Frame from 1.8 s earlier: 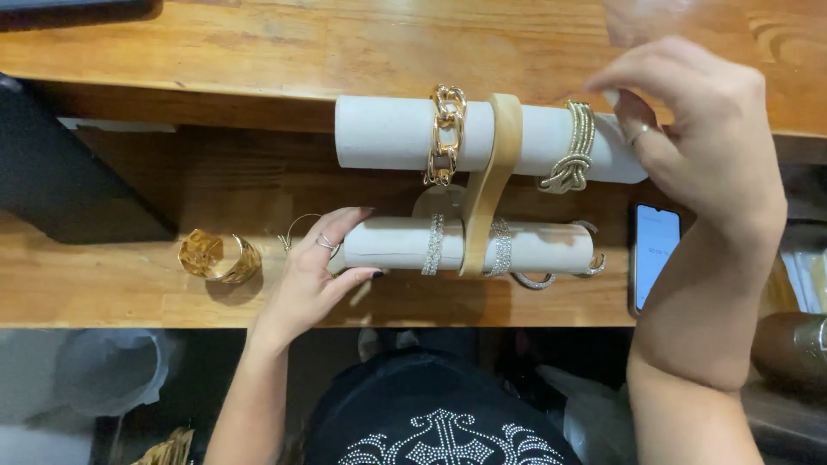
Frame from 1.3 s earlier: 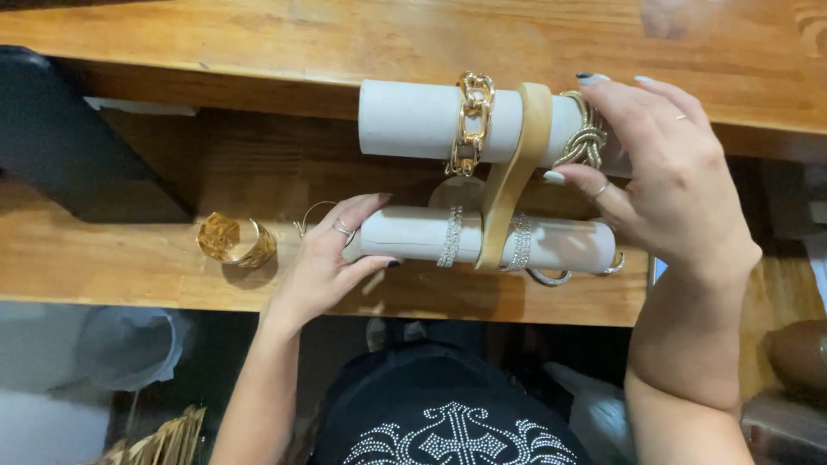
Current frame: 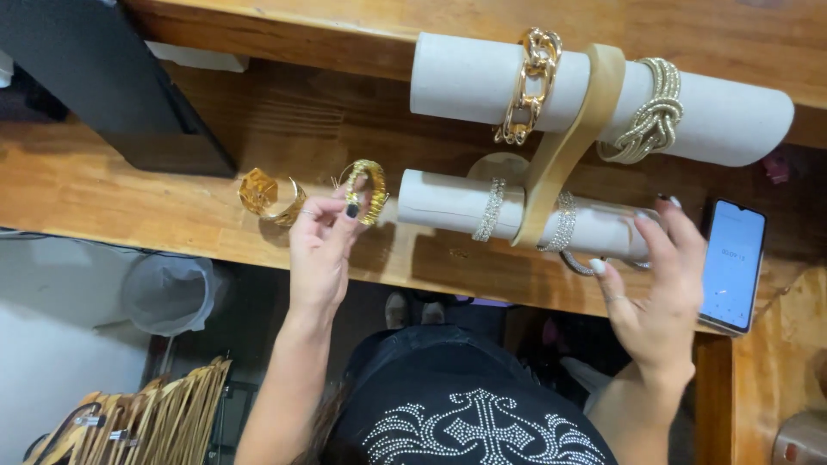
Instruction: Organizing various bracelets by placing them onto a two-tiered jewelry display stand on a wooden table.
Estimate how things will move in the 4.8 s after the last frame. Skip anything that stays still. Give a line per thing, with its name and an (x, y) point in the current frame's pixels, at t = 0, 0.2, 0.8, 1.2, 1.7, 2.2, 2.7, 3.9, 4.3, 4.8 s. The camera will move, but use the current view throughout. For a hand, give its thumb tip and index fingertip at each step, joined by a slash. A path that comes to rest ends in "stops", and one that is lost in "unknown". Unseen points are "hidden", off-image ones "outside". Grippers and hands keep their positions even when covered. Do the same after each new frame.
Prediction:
gold rhinestone bracelet: (366, 191) (389, 204) (420, 202) (451, 212) (469, 213) stops
narrow silver crystal bangle: (576, 264) (576, 264) (576, 264) (576, 264) (576, 264) (573, 265) (669, 238) (647, 242) (646, 250) (665, 249)
left hand: (356, 213)/(348, 209) (389, 230)/(374, 223) (426, 231)/(408, 167) (454, 243)/(452, 181) (467, 245)/(476, 178) (426, 238)/(411, 162) (410, 227)/(410, 175) stops
right hand: (604, 260)/(640, 219) (600, 258)/(633, 212) (594, 248)/(626, 210) (601, 250)/(625, 213) (638, 254)/(675, 205) (567, 266)/(581, 257) (682, 267)/(682, 257) (620, 287)/(660, 210) (614, 286)/(661, 221) (618, 287)/(679, 221)

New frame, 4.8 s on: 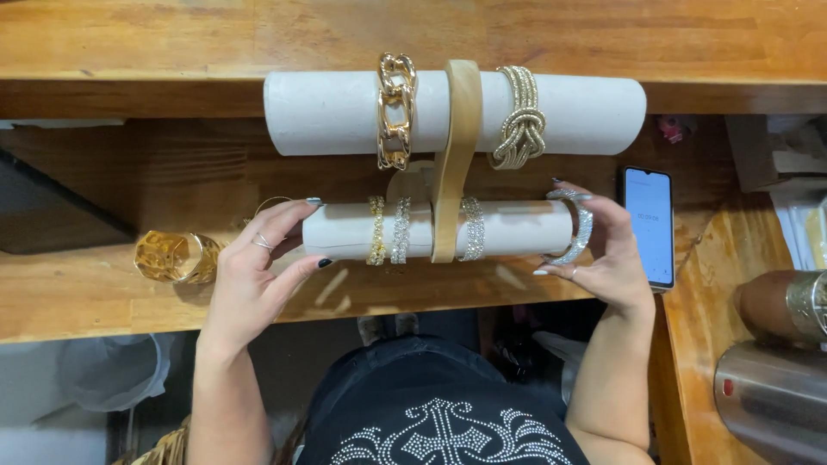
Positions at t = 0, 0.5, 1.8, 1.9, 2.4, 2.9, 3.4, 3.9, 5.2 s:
narrow silver crystal bangle: (578, 230) (571, 233) (568, 222) (569, 220) (559, 215) (562, 212) (554, 220) stops
thin gold open bangle: (270, 212) (270, 212) (270, 212) (270, 212) (270, 212) (270, 212) (270, 212) (270, 212) (284, 127)
left hand: (320, 257)/(314, 209) (321, 256)/(313, 209) (331, 261)/(314, 212) (333, 262)/(316, 212) (331, 259)/(319, 210) (333, 258)/(319, 209) (286, 258)/(255, 201) (296, 250)/(256, 190) (264, 90)/(288, 94)
right hand: (544, 274)/(582, 202) (537, 282)/(576, 203) (530, 226)/(578, 176) (529, 230)/(584, 176) (576, 222)/(566, 176) (572, 224)/(573, 176) (606, 252)/(638, 185) (566, 279)/(620, 214) (496, 254)/(492, 227)

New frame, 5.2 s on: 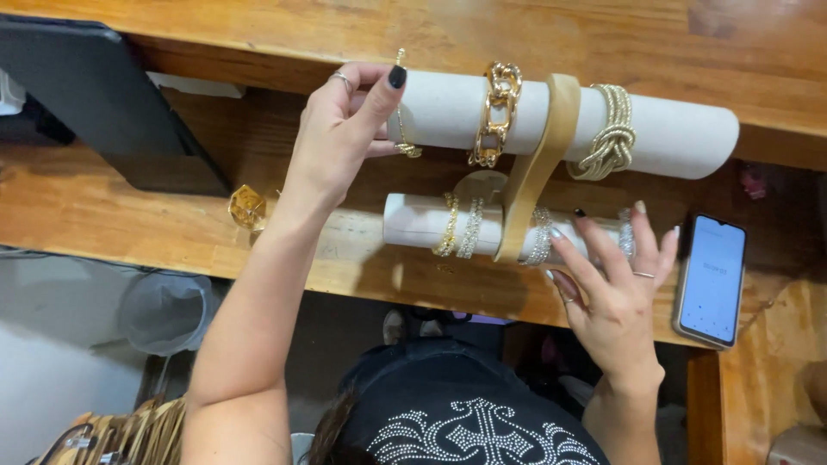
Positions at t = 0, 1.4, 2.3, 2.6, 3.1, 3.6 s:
thin gold open bangle: (401, 110) (434, 114) stops
wide silver crystal cuff: (629, 263) (629, 263) (639, 255) outside (731, 124) (720, 132)
left hand: (395, 76)/(401, 86) (423, 45)/(431, 33) (337, 191)/(339, 144) (386, 230)/(373, 178) (414, 235)/(410, 193) (415, 235)/(410, 195)
right hand: (553, 267)/(555, 239) (615, 285)/(683, 235) (632, 267)/(645, 258) outside (709, 161)/(751, 136) (641, 167)/(775, 101)

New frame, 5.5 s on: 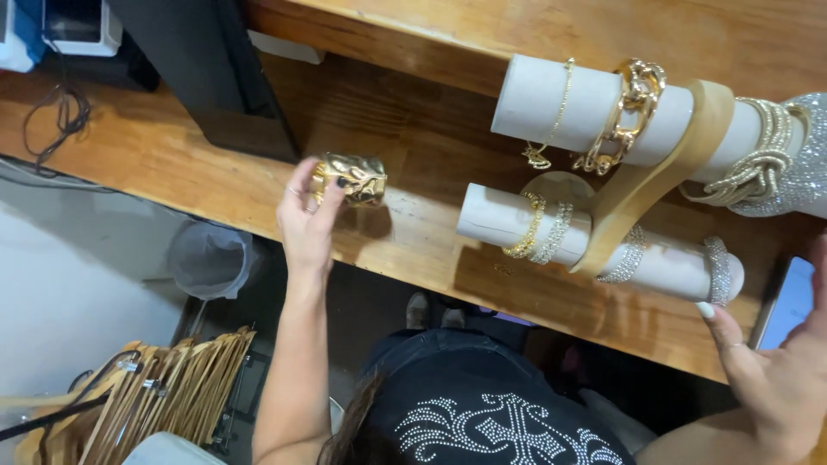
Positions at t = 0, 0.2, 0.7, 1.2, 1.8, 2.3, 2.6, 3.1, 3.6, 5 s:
narrow silver crystal bangle: (718, 271) (718, 271) (718, 271) (718, 271) (718, 271) (765, 278) (751, 283) (725, 292) (697, 301) (697, 301)
wide gold cuff: (350, 181) (412, 196) (450, 214) (489, 218) (502, 223) (507, 222) (503, 223) (492, 220) (447, 213) hidden
left hand: (342, 184)/(321, 160) (388, 194)/(393, 183) (431, 218)/(428, 192) (455, 218)/(445, 176) (523, 280)/(531, 199) (504, 244)/(534, 203) (498, 246)/(533, 193) (482, 243)/(512, 201) (447, 234)/(462, 193) (535, 196)/(578, 48)
right hand: (708, 300)/(822, 248) (698, 307)/(796, 251) (677, 294)/(733, 252) (688, 312)/(792, 260) (704, 322)/(724, 215) (776, 268)/(776, 235) (681, 273)/(703, 254) (659, 269)/(684, 246) (659, 294)/(687, 261) (717, 214)/outside

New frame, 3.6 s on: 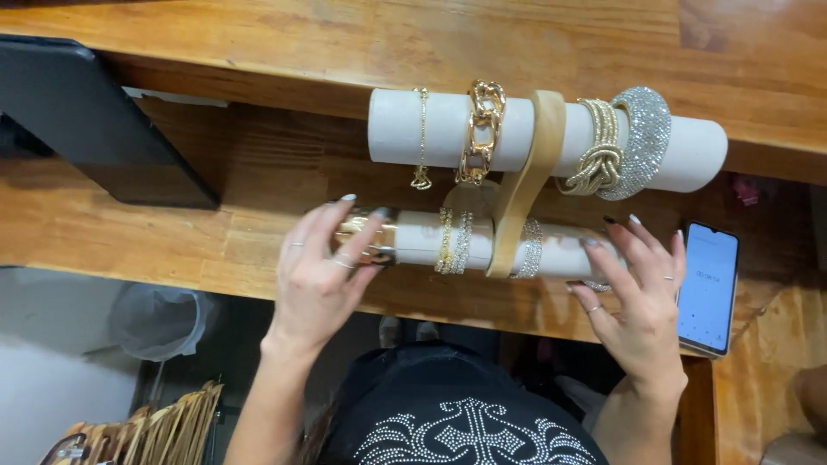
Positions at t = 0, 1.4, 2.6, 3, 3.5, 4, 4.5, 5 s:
gold rhinestone bracelet: (445, 240) (445, 240) (445, 240) (445, 240) (445, 240) (443, 257) (414, 253) (376, 238)
silver rhinestone bracelet: (530, 249) (530, 249) (530, 249) (530, 249) (530, 249) (541, 261) (654, 269) hidden
thin gold open bangle: (423, 137) (423, 137) (264, 163) (279, 209) (312, 196) stops
wide silver crystal cuff: (642, 142) (642, 142) (623, 252) (600, 227) stops
wide gold cuff: (366, 238) hidden (337, 230) stops
left hand: (373, 257)/(373, 217) (436, 211)/(429, 77) (298, 198)/(234, 120) (300, 225)/(256, 188) (271, 239)/(254, 197) (450, 266)/(452, 219) (430, 262)/(418, 218) (399, 268)/(376, 216)
right hand: (573, 282)/(588, 248) (590, 206)/(664, 92) (595, 277)/(640, 244) (592, 279)/(633, 249) (529, 302)/(596, 240) (519, 280)/(545, 236) (615, 290)/(661, 241) (595, 276)/(632, 238)

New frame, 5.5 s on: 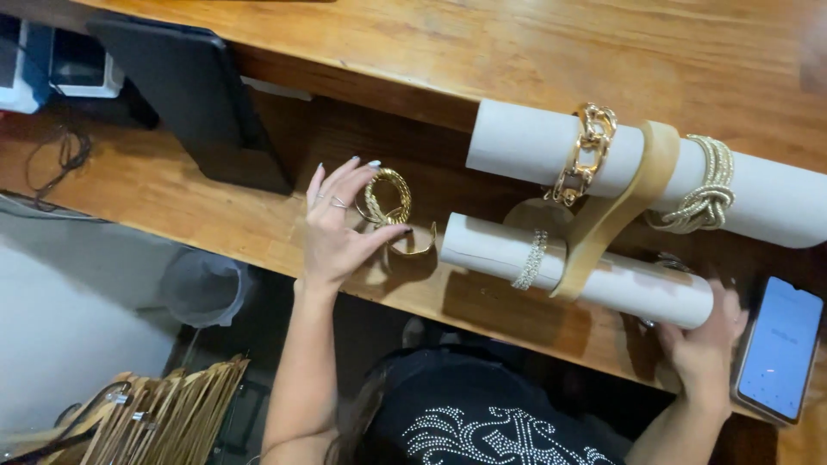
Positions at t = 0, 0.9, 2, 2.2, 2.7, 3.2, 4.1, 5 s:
gold knotted rope bracelet: (706, 187) (706, 187) (706, 187) (706, 187) (706, 187) (742, 201) (720, 300) (613, 292)
gold rhinestone bracelet: (386, 198) (363, 221) stops
silver rhinestone bracelet: (531, 260) (531, 260) (352, 205) (357, 223) (369, 221) (388, 218) stops
left hand: (404, 223)/(372, 174) (463, 298)/(452, 277) (377, 228)/(338, 185) (367, 234)/(341, 201) (487, 232)/(458, 172) (560, 211)/(610, 120) stops
right hand: (661, 322)/(698, 279) (615, 345)/(728, 310) (631, 305)/(651, 277) (622, 317)/(684, 277) (651, 245)/(768, 163) (688, 218)/(749, 146) (672, 334)/(710, 265) (592, 310)/(624, 264)

